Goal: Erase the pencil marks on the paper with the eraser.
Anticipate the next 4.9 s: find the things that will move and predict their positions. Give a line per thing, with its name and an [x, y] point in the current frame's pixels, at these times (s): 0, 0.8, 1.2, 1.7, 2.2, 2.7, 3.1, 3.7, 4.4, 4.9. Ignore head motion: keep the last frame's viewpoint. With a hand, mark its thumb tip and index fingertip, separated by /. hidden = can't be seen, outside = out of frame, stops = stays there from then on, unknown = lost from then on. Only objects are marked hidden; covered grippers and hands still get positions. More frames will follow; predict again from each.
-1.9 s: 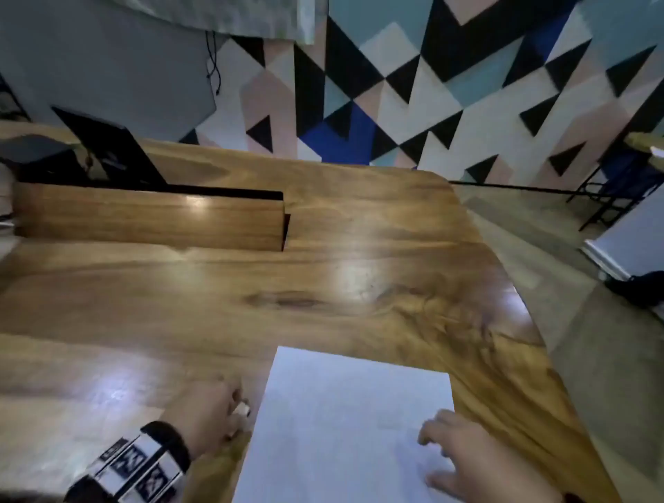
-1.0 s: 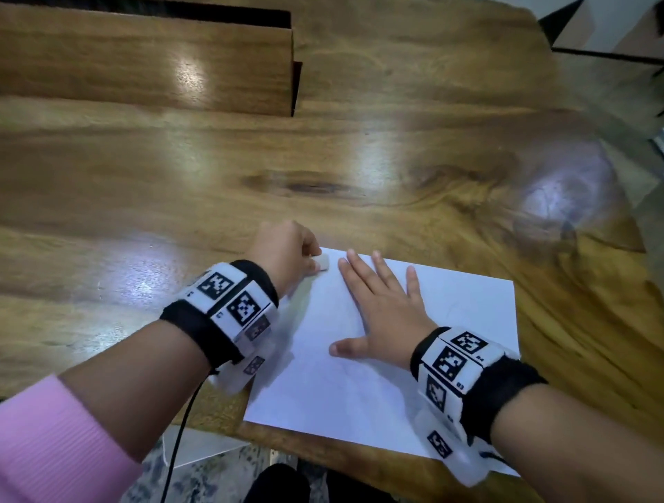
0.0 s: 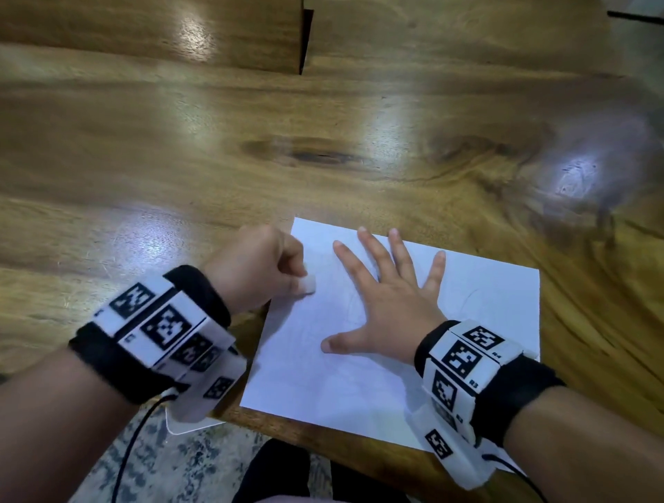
small white eraser: [307, 284] [311, 270] [319, 271] [334, 243] [340, 267] [339, 305] [344, 305] [352, 262] [344, 260] [340, 327]
left hand: [316, 287]/[300, 285] [320, 270]/[306, 267] [324, 272]/[313, 268] [338, 240]/[337, 233] [344, 265]/[338, 261] [348, 301]/[325, 303] [351, 302]/[333, 301] [356, 262]/[348, 262] [345, 264]/[339, 259] [347, 326]/[335, 324]
right hand: [318, 347]/[336, 238] [317, 348]/[336, 240] [317, 347]/[336, 238] [332, 341]/[352, 233] [332, 339]/[353, 230] [330, 342]/[358, 230] [329, 344]/[362, 229] [329, 344]/[364, 228] [350, 339]/[359, 235] [350, 338]/[359, 236]

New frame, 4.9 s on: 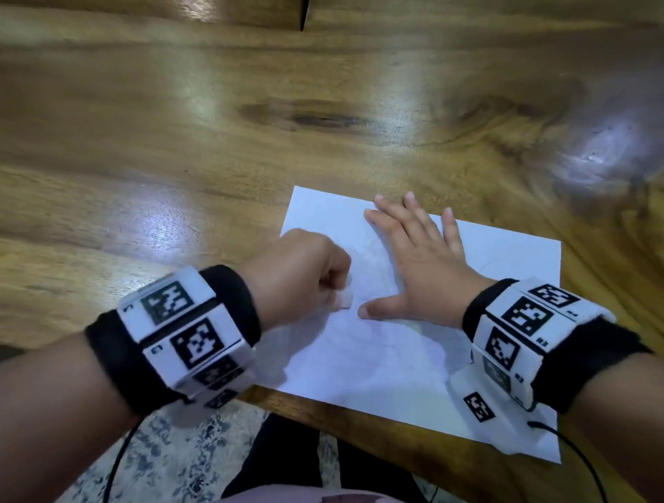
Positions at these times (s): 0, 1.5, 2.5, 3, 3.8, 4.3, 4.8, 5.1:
small white eraser: [341, 300] [297, 306] [304, 260] [302, 326] [307, 330] [316, 263] [319, 300] [314, 317]
left hand: [349, 300]/[336, 297] [308, 301]/[281, 303] [313, 258]/[300, 261] [314, 324]/[287, 331] [319, 329]/[298, 335] [325, 265]/[313, 266] [325, 291]/[312, 298] [323, 315]/[312, 313]
right hand: [352, 312]/[363, 205] [347, 317]/[353, 207] [340, 337]/[341, 220] [342, 339]/[341, 220] [342, 338]/[344, 218] [341, 336]/[343, 218] [340, 337]/[342, 219] [353, 348]/[352, 225]

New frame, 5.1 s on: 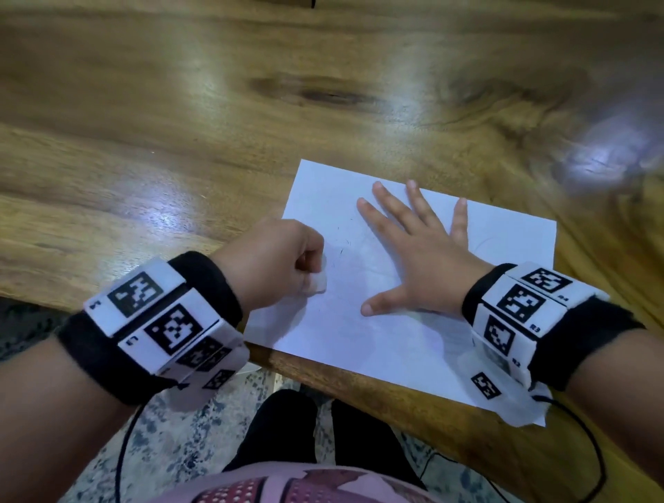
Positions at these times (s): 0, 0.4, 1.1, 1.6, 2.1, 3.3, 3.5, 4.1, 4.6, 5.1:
small white eraser: [317, 282] [336, 296] [357, 241] [346, 288] [357, 267] [372, 206] [364, 249] [379, 190] [363, 253] [350, 288]
left hand: [326, 281]/[315, 278] [343, 296]/[334, 295] [356, 235]/[355, 237] [355, 287]/[344, 283] [360, 256]/[356, 255] [380, 206]/[371, 202] [367, 243]/[361, 239] [378, 183]/[380, 181] [357, 246]/[356, 250] [346, 279]/[347, 280]
right hand: [353, 315]/[356, 198] [354, 314]/[367, 191] [353, 314]/[367, 190] [353, 314]/[372, 189] [353, 317]/[385, 185] [374, 283]/[388, 179] stops

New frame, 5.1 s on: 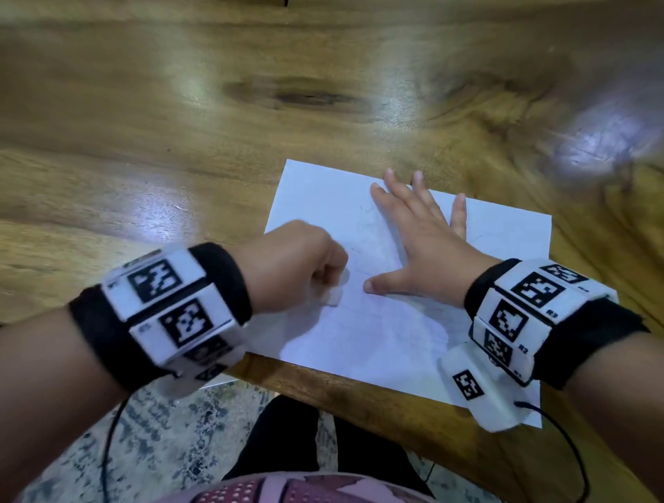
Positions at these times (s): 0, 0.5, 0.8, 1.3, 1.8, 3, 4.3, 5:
small white eraser: [332, 296] [341, 262] [339, 252] [342, 248] [340, 267] [314, 334] [308, 258] [289, 331]
left hand: [328, 287]/[328, 288] [333, 256]/[337, 255] [342, 254]/[335, 245] [344, 243]/[347, 237] [341, 267]/[338, 274] [316, 331]/[306, 337] [315, 257]/[308, 253] [291, 325]/[288, 332]
right hand: [357, 288]/[370, 181] [356, 286]/[371, 181] [358, 285]/[356, 189] [349, 312]/[341, 202] [348, 313]/[340, 205] [347, 312]/[341, 205] [336, 336]/[317, 229] [336, 336]/[315, 231]

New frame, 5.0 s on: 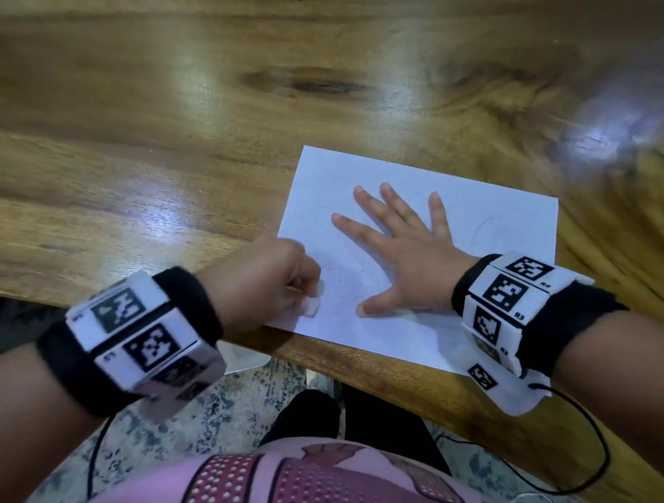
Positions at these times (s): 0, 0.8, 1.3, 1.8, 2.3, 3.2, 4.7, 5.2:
small white eraser: [310, 306] [328, 289] [356, 270] [327, 315] [317, 252] [321, 224] [334, 205] [317, 246]
white sheet of paper: [415, 260] [415, 260] [415, 260] [415, 260] [415, 260] [415, 263] [434, 231] [434, 232]
left hand: [311, 301]/[309, 306] [339, 282]/[336, 278] [360, 267]/[357, 265] [333, 307]/[329, 306] [321, 247]/[315, 247] [329, 222]/[324, 213] [339, 199]/[338, 195] [324, 241]/[319, 244]
right hand: [353, 313]/[332, 213] [351, 313]/[334, 211] [355, 325]/[343, 204] [352, 325]/[346, 199] [354, 324]/[328, 218] [356, 327]/[339, 211] [343, 292]/[353, 185] [343, 290]/[356, 182]

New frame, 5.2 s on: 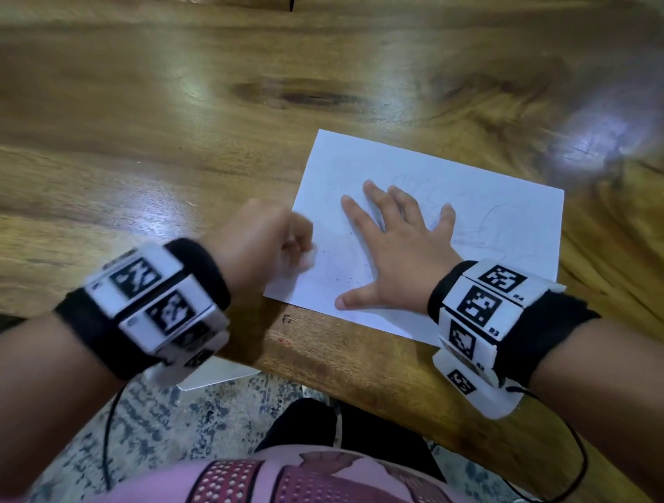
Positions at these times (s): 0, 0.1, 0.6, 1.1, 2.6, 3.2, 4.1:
small white eraser: [306, 259] [306, 273] [318, 243] [325, 228] [324, 275] [317, 224] [339, 283]
left hand: [313, 254]/[308, 257] [311, 271]/[305, 272] [320, 237]/[317, 234] [325, 228]/[324, 220] [328, 276]/[320, 276] [322, 224]/[318, 221] [342, 277]/[340, 279]
right hand: [332, 303]/[345, 194] [332, 303]/[345, 194] [331, 306]/[344, 195] [332, 306]/[345, 192] [332, 302]/[362, 187] stops

